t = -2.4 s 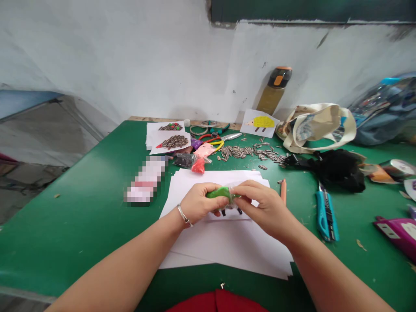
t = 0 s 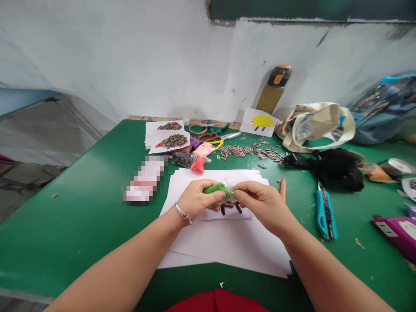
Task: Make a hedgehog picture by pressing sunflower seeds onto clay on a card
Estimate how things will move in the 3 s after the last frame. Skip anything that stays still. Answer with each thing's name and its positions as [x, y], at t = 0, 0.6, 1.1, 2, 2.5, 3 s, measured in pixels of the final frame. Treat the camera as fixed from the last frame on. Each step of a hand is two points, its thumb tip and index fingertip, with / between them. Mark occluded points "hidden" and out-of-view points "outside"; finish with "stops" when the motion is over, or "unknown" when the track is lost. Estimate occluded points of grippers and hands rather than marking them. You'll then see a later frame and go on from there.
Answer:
green clay in clear plastic bag: [218, 188] [220, 194] [220, 195] [198, 176] [189, 166] [187, 165]
left hand: [231, 194]/[225, 195] [235, 204]/[230, 202] [236, 204]/[225, 205] [202, 164]/[202, 173] [195, 168]/[191, 154] [193, 167]/[187, 152]
right hand: [238, 193]/[233, 196] [230, 198]/[236, 207] [227, 200]/[238, 209] [245, 184]/[241, 184] [252, 174]/[251, 187] [245, 178]/[244, 188]

